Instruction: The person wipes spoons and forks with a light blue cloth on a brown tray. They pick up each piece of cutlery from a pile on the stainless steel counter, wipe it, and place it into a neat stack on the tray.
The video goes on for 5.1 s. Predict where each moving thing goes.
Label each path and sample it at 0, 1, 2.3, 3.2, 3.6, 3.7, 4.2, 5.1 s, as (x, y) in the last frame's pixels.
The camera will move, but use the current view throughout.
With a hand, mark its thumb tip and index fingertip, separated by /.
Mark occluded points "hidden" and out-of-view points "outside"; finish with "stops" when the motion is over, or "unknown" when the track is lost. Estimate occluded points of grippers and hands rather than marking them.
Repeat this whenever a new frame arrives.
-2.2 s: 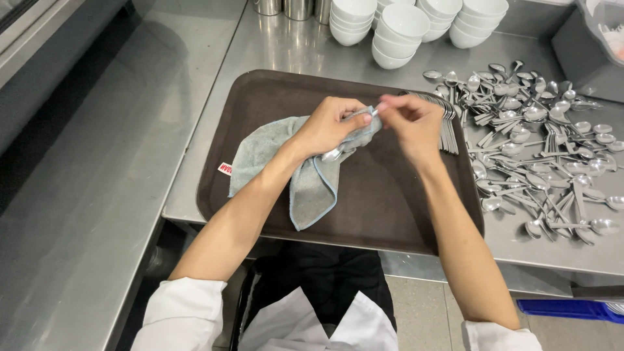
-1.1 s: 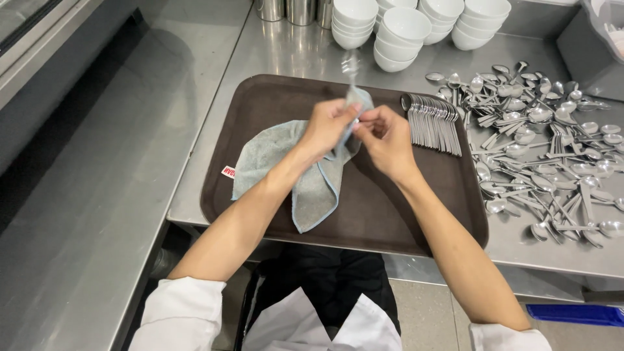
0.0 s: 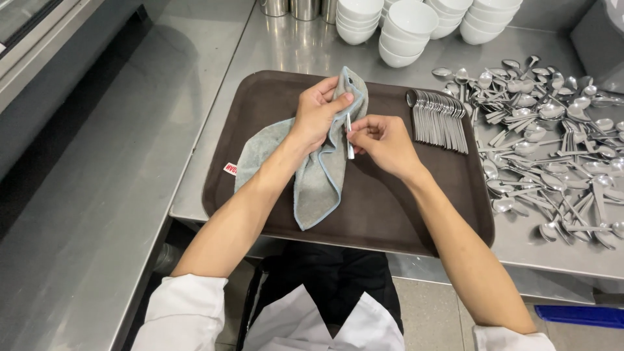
small metal spoon: (349, 119) (354, 112) (346, 109) (416, 105) (410, 109) stops
left hand: (354, 94)/(350, 77) (349, 97)/(345, 95) (353, 88)/(349, 85) (337, 83)/(331, 77) (354, 105)/(353, 97) (354, 106)/(355, 98) (356, 110)/(357, 102) (355, 113)/(358, 104)
right hand: (350, 139)/(347, 133) (368, 128)/(363, 124) (352, 148)/(355, 123) (413, 126)/(412, 121) (416, 126)/(414, 123) (416, 126)/(415, 123) (413, 123)/(415, 119) (414, 123)/(413, 114)

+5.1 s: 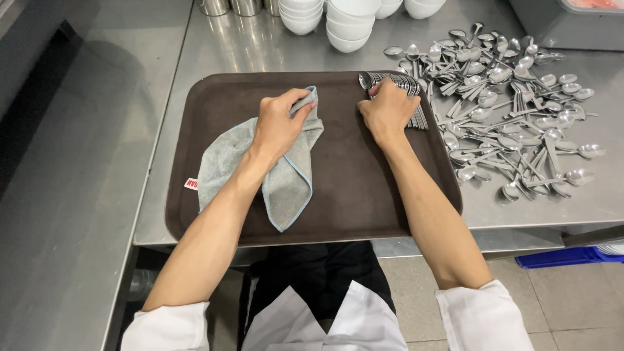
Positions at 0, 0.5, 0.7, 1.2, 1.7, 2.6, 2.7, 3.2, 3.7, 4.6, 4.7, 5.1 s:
small metal spoon: hidden hidden hidden hidden hidden hidden hidden hidden (437, 99) (328, 82) (331, 91) (328, 104)
left hand: (311, 107)/(311, 97) (313, 110)/(314, 100) (314, 111)/(315, 100) (314, 111)/(315, 101) (315, 110)/(312, 105) (312, 119)/(311, 119) (312, 118)/(310, 116) (313, 118)/(311, 117) (311, 115)/(311, 122) (276, 69)/(288, 68) (287, 73)/(293, 72) (324, 109)/(321, 97)
right hand: (373, 107)/(371, 98) (373, 103)/(371, 101) (371, 101)/(371, 101) (370, 103)/(372, 102) (391, 91)/(399, 90) (435, 63)/(449, 40) (434, 69)/(445, 48) (429, 102)/(442, 83) (431, 106)/(433, 105) (341, 86)/(341, 86) (336, 94)/(340, 93) (334, 104)/(338, 105)

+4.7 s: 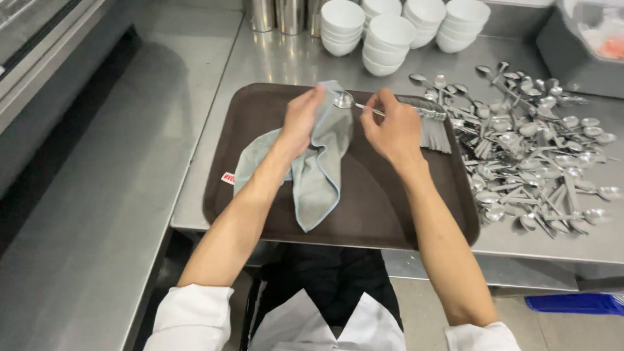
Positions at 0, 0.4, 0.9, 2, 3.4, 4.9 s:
small metal spoon: (363, 106) (358, 118) (360, 113) (346, 142) (341, 80) (390, 113)
left hand: (323, 86)/(328, 85) (353, 122)/(351, 111) (351, 116)/(354, 110) (364, 123)/(351, 137) (351, 110)/(351, 109) (331, 109)/(327, 103)
right hand: (367, 109)/(370, 109) (364, 118)/(368, 120) (366, 112)/(371, 113) (362, 110)/(362, 106) (347, 122)/(359, 108) (392, 128)/(391, 123)

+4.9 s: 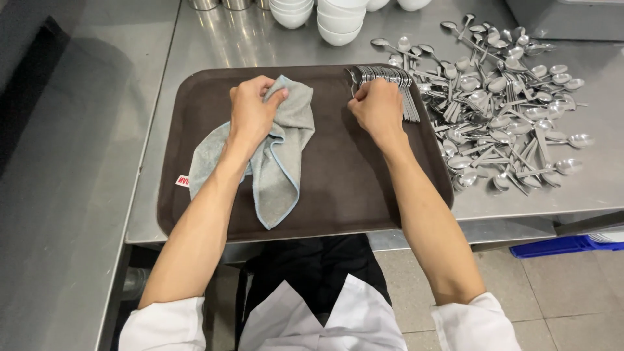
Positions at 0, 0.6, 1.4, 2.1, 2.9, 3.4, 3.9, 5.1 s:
small metal spoon: hidden hidden hidden (482, 59) (322, 77) (324, 77) (325, 78) (286, 60)
left hand: (288, 93)/(283, 87) (293, 104)/(290, 97) (294, 95)/(282, 113) (287, 84)/(268, 110) (312, 99)/(314, 96) (308, 93)/(310, 97) (310, 97)/(309, 105) (302, 83)/(304, 85)
right hand: (357, 105)/(355, 100) (367, 99)/(364, 94) (433, 80)/(445, 83) (480, 56)/(478, 69) (330, 57)/(336, 51) (334, 56)/(342, 55) (337, 57)/(336, 55) (294, 109)/(298, 107)

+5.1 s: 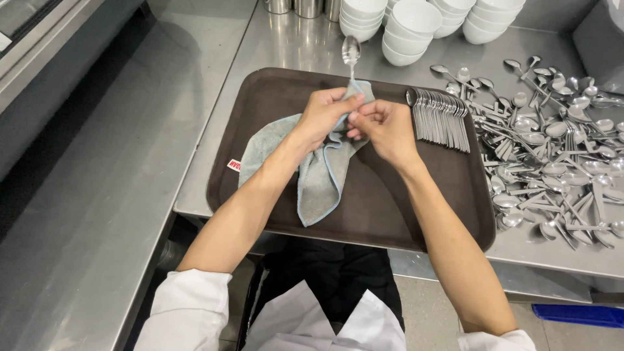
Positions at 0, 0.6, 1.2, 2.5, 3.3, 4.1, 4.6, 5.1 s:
small metal spoon: (352, 72) (367, 105) (370, 89) (358, 110) (382, 108) (384, 107) (383, 101) (361, 117)
left hand: (363, 96)/(363, 98) (349, 104)/(345, 89) (347, 78)/(342, 104) (362, 89)/(359, 85) (364, 115)/(355, 118) (366, 114)/(361, 130) (364, 109)/(361, 115) (355, 92)/(343, 109)
right hand: (350, 119)/(354, 117) (388, 113)/(386, 111) (403, 90)/(399, 91) (369, 149)/(371, 148) (415, 95)/(412, 95) (413, 89)/(412, 86) (417, 88)/(415, 85) (374, 131)/(370, 126)

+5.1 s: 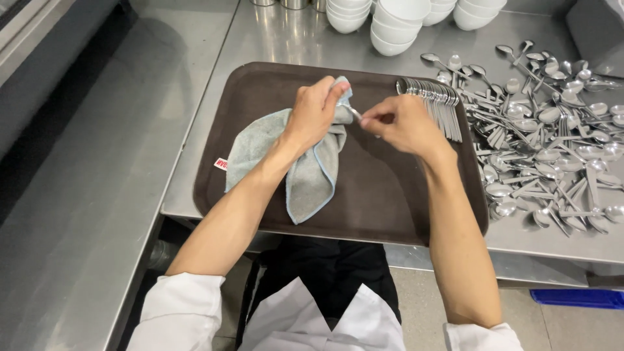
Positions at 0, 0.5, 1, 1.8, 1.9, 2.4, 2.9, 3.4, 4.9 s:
small metal spoon: (351, 110) (400, 97) (402, 97) (403, 104) (403, 104) (403, 104) hidden hidden hidden
small metal spoon: hidden hidden hidden hidden hidden (518, 112) (442, 69) (373, 86) (372, 86)
left hand: (344, 84)/(332, 103) (326, 78)/(320, 95) (342, 94)/(333, 108) (342, 94)/(332, 104) (341, 95)/(329, 105) (334, 88)/(315, 110) (323, 75)/(324, 90) (358, 98)/(359, 95) (356, 98)/(350, 112)
right hand: (364, 123)/(361, 118) (399, 117)/(400, 114) (401, 112)/(412, 114) (508, 124)/(508, 117) (522, 131)/(522, 127) (524, 113)/(516, 116) (463, 59)/(456, 62) (386, 75)/(383, 67) (391, 72)/(384, 72)

